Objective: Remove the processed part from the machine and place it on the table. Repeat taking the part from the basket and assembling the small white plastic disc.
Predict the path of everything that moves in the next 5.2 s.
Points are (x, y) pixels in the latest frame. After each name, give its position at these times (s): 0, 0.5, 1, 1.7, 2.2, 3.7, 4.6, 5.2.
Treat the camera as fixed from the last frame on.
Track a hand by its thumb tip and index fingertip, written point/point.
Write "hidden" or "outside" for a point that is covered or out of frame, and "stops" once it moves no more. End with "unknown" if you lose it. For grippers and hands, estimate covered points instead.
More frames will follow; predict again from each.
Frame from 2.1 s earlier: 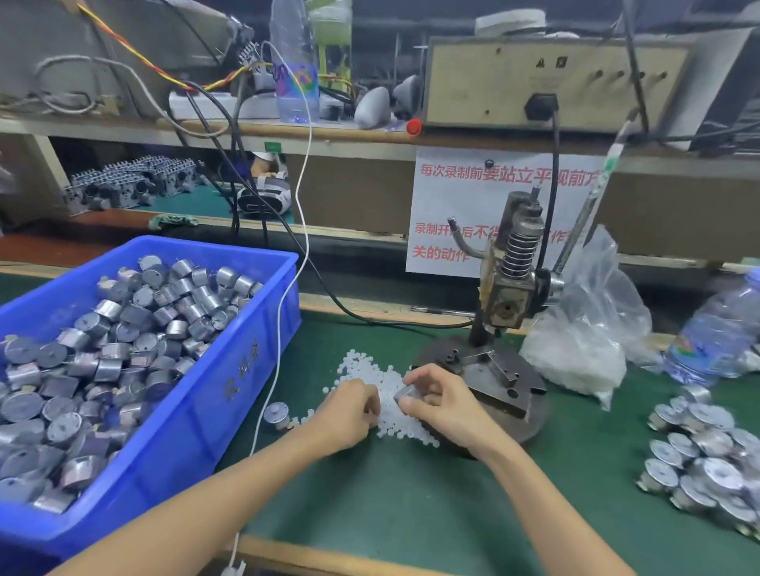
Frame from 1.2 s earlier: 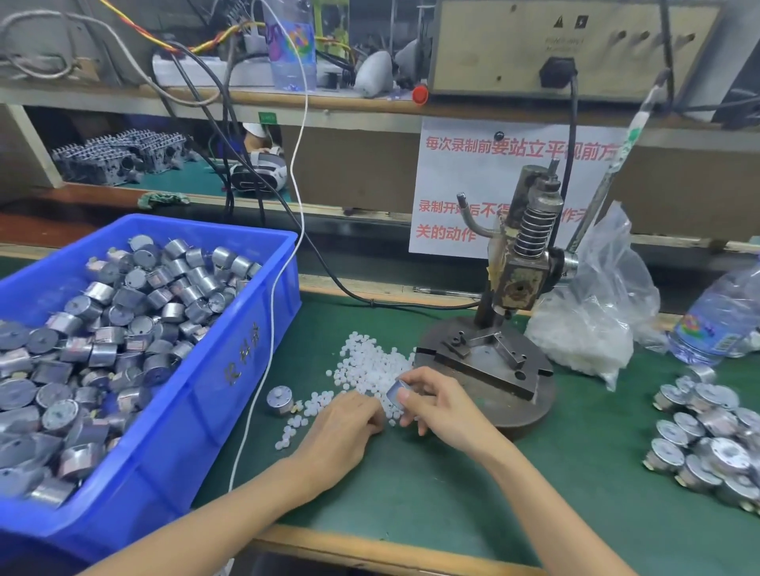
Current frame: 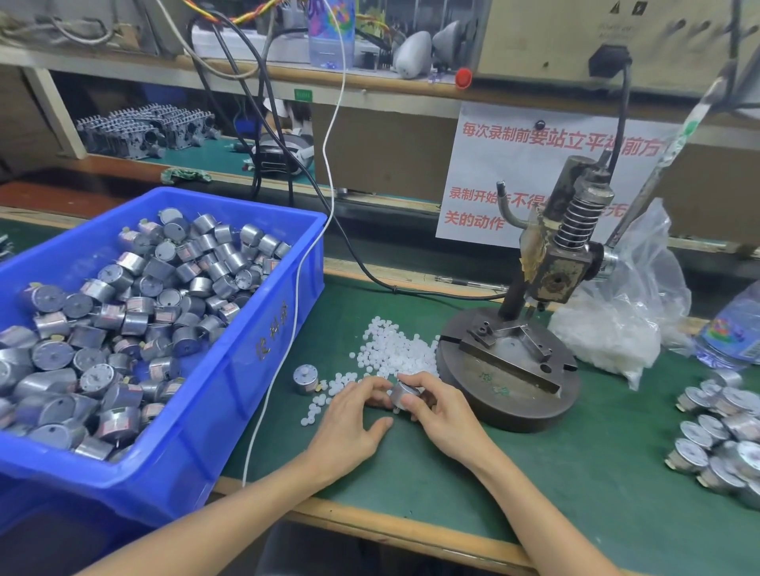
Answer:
small silver cylindrical motor: (404, 394) (401, 396) (409, 392) (515, 335) (517, 338) (745, 430) hidden hidden
metal press lever: (665, 164) (665, 164) (665, 164) (665, 164) (700, 160) (657, 163) stops
small white plastic disc: (388, 392) (389, 389) (444, 364) (516, 332) (517, 333) hidden hidden hidden
left hand: (391, 417)/(395, 387) (391, 415)/(393, 381) (404, 411)/(413, 375) (528, 343)/(517, 312) (531, 343)/(515, 318) (759, 425)/(754, 419) (625, 329)/(624, 333) (185, 304)/(183, 299)
right hand: (402, 394)/(395, 380) (397, 405)/(391, 384) (407, 386)/(405, 382) (564, 360)/(558, 337) (698, 121)/(699, 137) outside/(744, 314) (643, 264)/(661, 269) (213, 270)/(216, 272)

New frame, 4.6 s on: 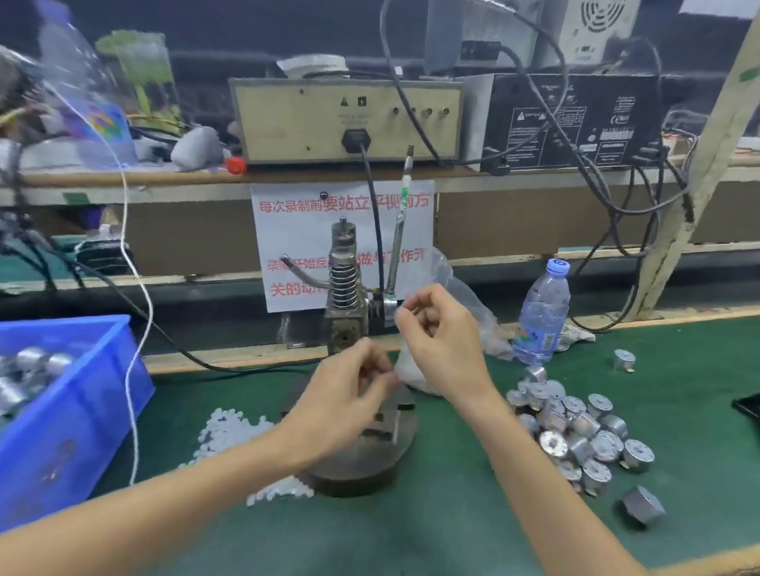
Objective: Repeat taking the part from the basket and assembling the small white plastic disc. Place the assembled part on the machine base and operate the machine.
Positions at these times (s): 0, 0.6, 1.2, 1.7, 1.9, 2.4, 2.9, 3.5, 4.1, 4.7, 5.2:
small silver cylindrical motor: hidden hidden hidden outside outside (246, 405) (240, 493) (234, 487) (232, 490) (225, 493) (225, 493)
left hand: (394, 373)/(390, 378) outside outside outside outside (211, 424)/(231, 392) (218, 490)/(224, 494) (215, 484)/(219, 489) (211, 496)/(215, 496) (221, 506)/(218, 481) (212, 509)/(218, 472)
right hand: (395, 311)/(401, 315) outside outside outside outside (221, 415)/(230, 385) (230, 496)/(233, 478) (226, 485)/(226, 464) (230, 485)/(226, 466) (219, 510)/(205, 481) (224, 518)/(207, 491)

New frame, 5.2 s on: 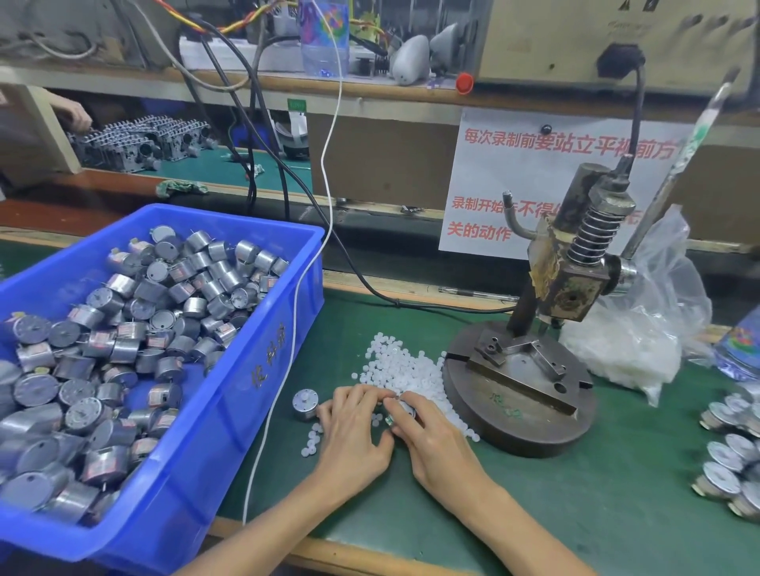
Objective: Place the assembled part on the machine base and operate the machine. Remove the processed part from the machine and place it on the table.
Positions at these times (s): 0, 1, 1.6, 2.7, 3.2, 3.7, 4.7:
small silver cylindrical motor: (401, 412) (464, 398) (530, 364) (528, 355) (528, 355) (531, 352) (621, 380)
metal press lever: (677, 166) (677, 166) (677, 166) (685, 170) outside (705, 176) (685, 172)
small white plastic disc: (389, 419) (466, 392) (532, 360) (530, 350) (529, 351) (532, 347) (627, 380)
left hand: (389, 422)/(395, 392) (461, 383)/(474, 376) (534, 350)/(532, 353) (545, 357)/(526, 338) (544, 354)/(522, 336) (544, 354)/(535, 337) (628, 379)/(637, 380)
right hand: (398, 434)/(386, 406) (471, 357)/(440, 386) (533, 368)/(537, 361) (695, 125)/(699, 109) (754, 230)/outside (712, 143)/(709, 131) (601, 388)/(611, 371)

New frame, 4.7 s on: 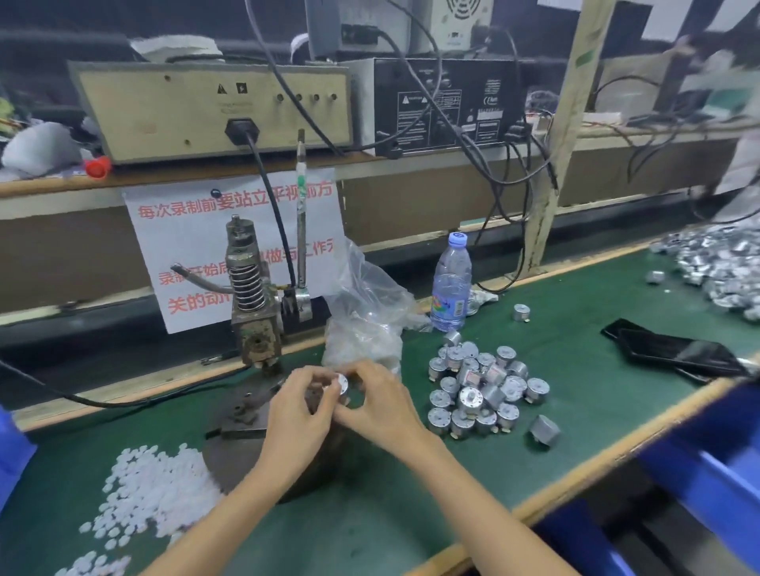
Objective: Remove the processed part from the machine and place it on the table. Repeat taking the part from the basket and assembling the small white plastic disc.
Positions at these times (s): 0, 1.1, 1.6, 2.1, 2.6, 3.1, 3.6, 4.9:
small silver cylindrical motor: (338, 385) (478, 361) hidden hidden hidden hidden hidden hidden
small silver cylindrical motor: hidden hidden hidden hidden hidden hidden outside (166, 526)
left hand: (340, 383)/(342, 381) (483, 355)/(485, 337) (332, 305)/(342, 277) outside outside outside outside (106, 561)/(108, 561)
right hand: (328, 399)/(337, 379) (517, 350)/(518, 341) (356, 297)/(360, 287) outside outside outside outside (167, 534)/(154, 511)

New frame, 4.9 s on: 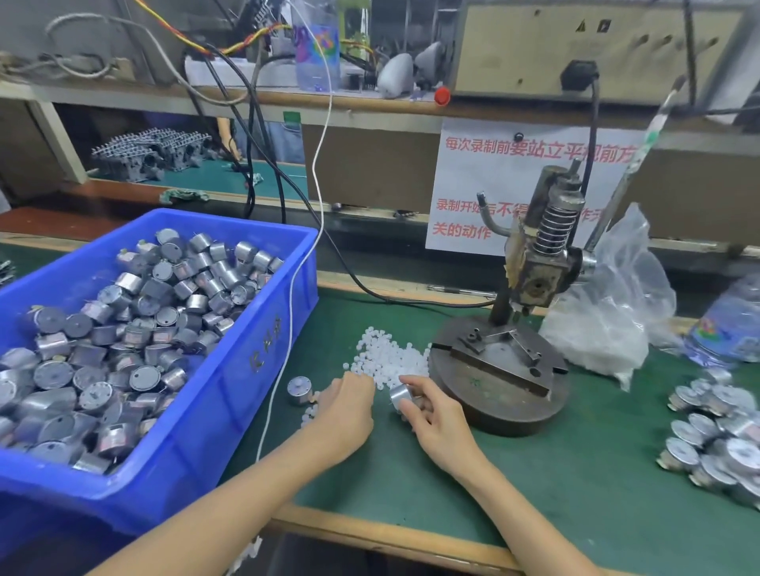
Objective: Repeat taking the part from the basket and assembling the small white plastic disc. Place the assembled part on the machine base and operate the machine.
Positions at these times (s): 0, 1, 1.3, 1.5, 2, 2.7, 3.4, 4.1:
small silver cylindrical motor: (401, 395) (400, 403) (398, 405) (397, 407) (403, 400) (398, 408) (398, 398) (491, 347)
small white plastic disc: hidden (389, 419) (389, 419) (389, 419) (391, 419) (389, 417) (440, 380) (491, 344)
left hand: (358, 395)/(357, 396) (378, 405)/(386, 402) (383, 407)/(385, 397) (387, 409)/(385, 397) (395, 417)/(394, 410) (393, 415)/(390, 412) (373, 422)/(391, 384) (505, 355)/(492, 333)
right hand: (400, 401)/(396, 380) (404, 404)/(400, 390) (400, 405)/(395, 390) (398, 407)/(394, 391) (409, 400)/(404, 385) (397, 410)/(392, 394) (398, 407)/(392, 395) (520, 363)/(516, 352)

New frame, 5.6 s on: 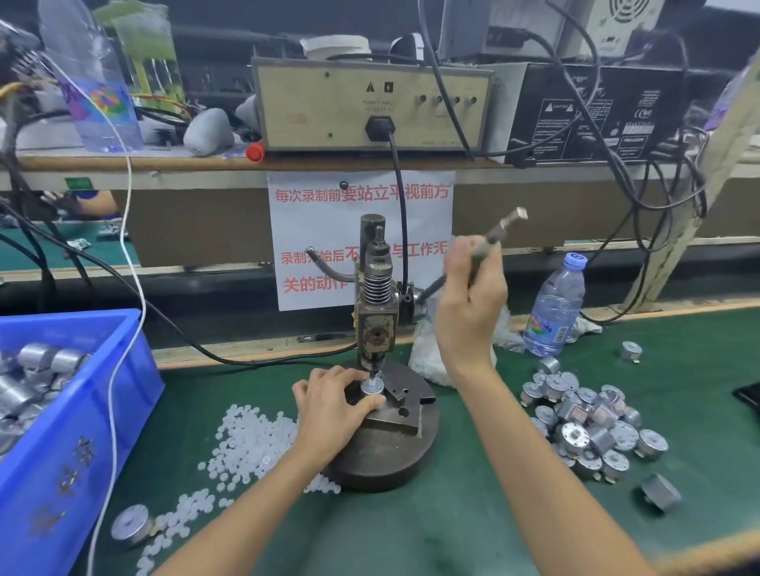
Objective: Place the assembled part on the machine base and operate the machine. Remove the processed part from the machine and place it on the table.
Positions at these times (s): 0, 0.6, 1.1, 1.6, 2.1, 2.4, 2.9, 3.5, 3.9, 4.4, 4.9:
small silver cylindrical motor: (373, 387) (493, 391) (604, 388) (596, 387) hidden hidden hidden hidden hidden hidden hidden
small silver cylindrical motor: hidden hidden hidden hidden hidden hidden hidden hidden outside (130, 361) (274, 460)
metal press lever: (469, 258) (429, 218) stops
small white plastic disc: (373, 382) (493, 386) hidden hidden hidden hidden hidden hidden hidden hidden hidden
left hand: (387, 389)/(368, 370) (504, 395)/(491, 378) (610, 387)/(593, 379) (603, 378)/(593, 372) (491, 286)/(500, 236) (311, 255)/(309, 191) outside outside outside (146, 387)/(125, 367) (235, 507)/(230, 503)
right hand: (459, 239)/(451, 254) (504, 351)/(492, 349) (631, 393)/(616, 393) (617, 382)/(602, 379) (510, 286)/(502, 271) (324, 239)/(314, 217) outside outside outside (111, 373)/(129, 357) (264, 469)/(263, 454)

